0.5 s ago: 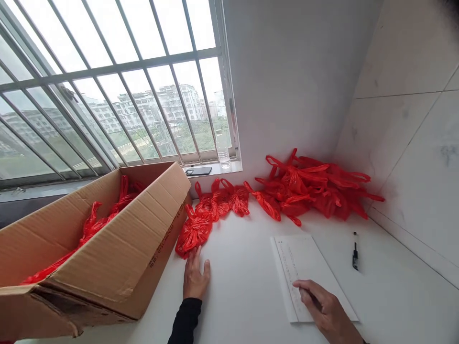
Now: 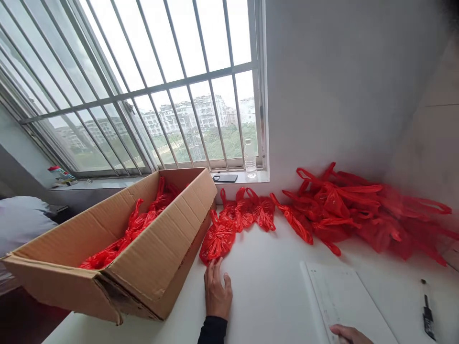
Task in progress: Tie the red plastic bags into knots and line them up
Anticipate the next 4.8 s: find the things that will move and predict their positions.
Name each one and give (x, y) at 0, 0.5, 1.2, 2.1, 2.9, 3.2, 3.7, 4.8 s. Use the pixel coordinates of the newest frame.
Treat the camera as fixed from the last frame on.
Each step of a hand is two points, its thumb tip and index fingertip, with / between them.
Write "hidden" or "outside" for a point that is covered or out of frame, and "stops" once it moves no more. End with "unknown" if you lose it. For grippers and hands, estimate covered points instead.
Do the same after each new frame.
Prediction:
knotted red plastic bag: (297, 223) (297, 223) (297, 223) (286, 276) (295, 286) (296, 289) (302, 291) (294, 299)
left hand: (223, 273)/(221, 258) (229, 253)/(233, 243) (244, 261)/(246, 253) (284, 267)/(285, 258) (290, 270)/(289, 268) (294, 274)/(284, 261) (295, 274)/(290, 260) (293, 279)/(292, 274)

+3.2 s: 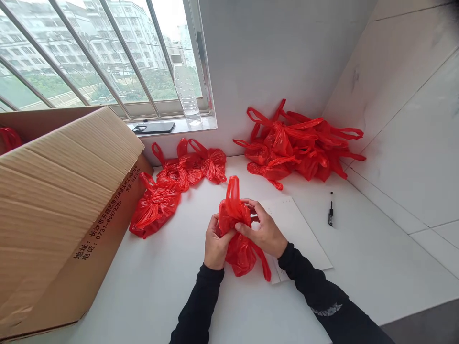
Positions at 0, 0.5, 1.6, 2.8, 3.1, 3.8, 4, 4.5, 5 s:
knotted red plastic bag: (239, 239) (245, 238) (239, 248) (232, 214) (235, 218) (234, 220) stops
left hand: (237, 225)/(228, 216) (239, 225)/(234, 213) (236, 231)/(236, 226) (229, 222)/(226, 215) (230, 224)/(232, 222) (225, 219)/(229, 215) (225, 218)/(229, 213) (227, 221)/(230, 219) (225, 220)/(229, 216)
right hand: (240, 224)/(242, 201) (247, 212)/(246, 207) (246, 216)/(248, 220) (254, 207)/(246, 205) (249, 211)/(248, 215) (249, 211)/(248, 216) (248, 213)/(248, 218) (239, 224)/(240, 218) (241, 222)/(239, 215)

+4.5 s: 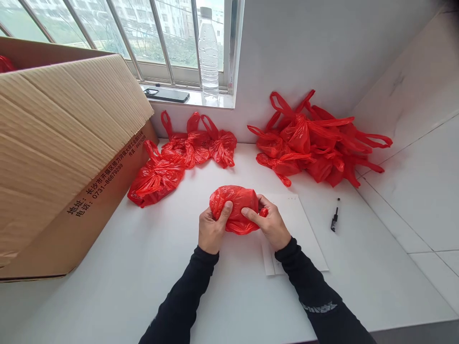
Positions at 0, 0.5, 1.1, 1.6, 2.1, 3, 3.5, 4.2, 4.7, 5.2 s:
knotted red plastic bag: (235, 208) (235, 207) (237, 208) (239, 202) (237, 212) (241, 218) (245, 220) (245, 230) stops
left hand: (231, 204)/(233, 204) (229, 203)/(233, 200) (233, 205)/(236, 201) (239, 211)/(236, 204) (229, 204)/(230, 199) (238, 210)/(235, 202) stops
right hand: (244, 210)/(245, 204) (247, 208)/(244, 201) (248, 206)/(247, 200) (250, 204)/(249, 199) (253, 205)/(250, 202) (248, 206)/(247, 196) (254, 200)/(250, 198) (248, 206)/(248, 204) (251, 202)/(247, 204) (257, 199)/(249, 200)

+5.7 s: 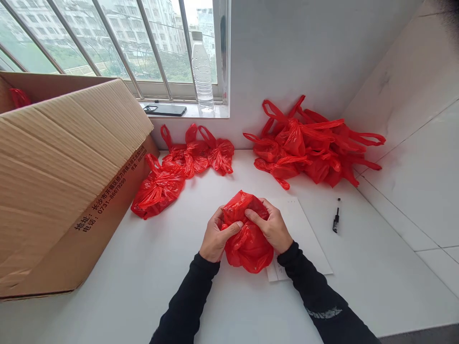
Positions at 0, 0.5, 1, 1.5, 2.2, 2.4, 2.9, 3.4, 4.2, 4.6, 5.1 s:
knotted red plastic bag: (246, 233) (244, 228) (247, 226) (247, 228) (246, 215) (238, 213) (237, 214) (234, 206) (241, 204) (240, 207) (242, 208)
left hand: (242, 222)/(239, 208) (238, 218)/(234, 205) (240, 221)/(236, 203) (240, 218)/(236, 205) (245, 222)/(245, 208) (237, 216)/(236, 210) (240, 217)/(237, 208) (219, 207)/(235, 202) (226, 209)/(229, 202) (226, 211)/(227, 205) (222, 207)/(229, 200)
right hand: (248, 210)/(247, 205) (246, 213)/(248, 211) (254, 207)/(252, 211) (248, 210)/(247, 212) (261, 200)/(259, 198) (256, 204)/(255, 194) (253, 208)/(250, 203) (235, 231)/(236, 203) (271, 194)/(259, 192) (263, 200)/(260, 198) (263, 199)/(258, 198)

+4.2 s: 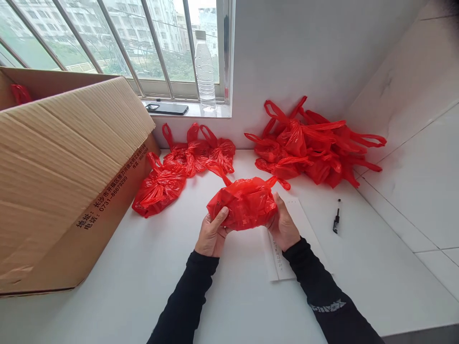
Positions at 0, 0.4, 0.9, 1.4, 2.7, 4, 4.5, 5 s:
knotted red plastic bag: (243, 204) (242, 206) (244, 207) (246, 203) (229, 215) (187, 187) (186, 177) (183, 185)
left hand: (228, 208)/(230, 201) (228, 210)/(228, 204) (224, 206)/(230, 200) (233, 212)/(230, 201) (209, 204)/(219, 201) (191, 175)/(185, 167) (199, 191)/(196, 179) (250, 171)/(250, 163)
right hand: (273, 194)/(261, 192) (265, 200)/(262, 197) (265, 199)/(260, 197) (268, 197)/(264, 194) (252, 211)/(253, 200) (249, 208)/(246, 201) (249, 206)/(245, 202) (268, 194)/(261, 193)

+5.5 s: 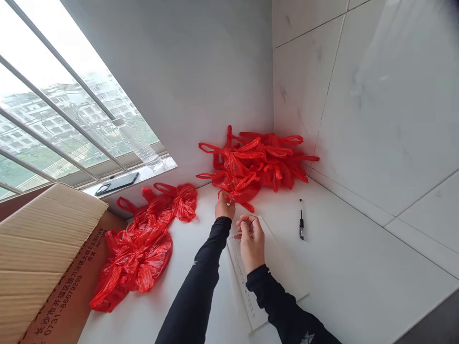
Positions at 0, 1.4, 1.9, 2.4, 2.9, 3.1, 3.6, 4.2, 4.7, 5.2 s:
knotted red plastic bag: (242, 192) (194, 263) (199, 265) (193, 270) (193, 268) (196, 269) (198, 270) (205, 291) (202, 288) (199, 292)
left hand: (235, 200)/(234, 196) (180, 266)/(185, 270) (190, 265)/(188, 253) (189, 266)/(189, 253) (191, 265)/(195, 254) (192, 266)/(195, 253) (193, 265)/(198, 254) (204, 272)/(208, 261) (196, 267)/(205, 261) (191, 272)/(198, 270)
right hand: (244, 222)/(242, 220) (215, 247)/(213, 238) (221, 248)/(216, 242) (206, 264)/(210, 249) (206, 266)/(210, 248) (210, 260)/(212, 251) (210, 262)/(216, 252) (207, 266)/(208, 252) (206, 263)/(211, 264) (206, 259)/(204, 262)

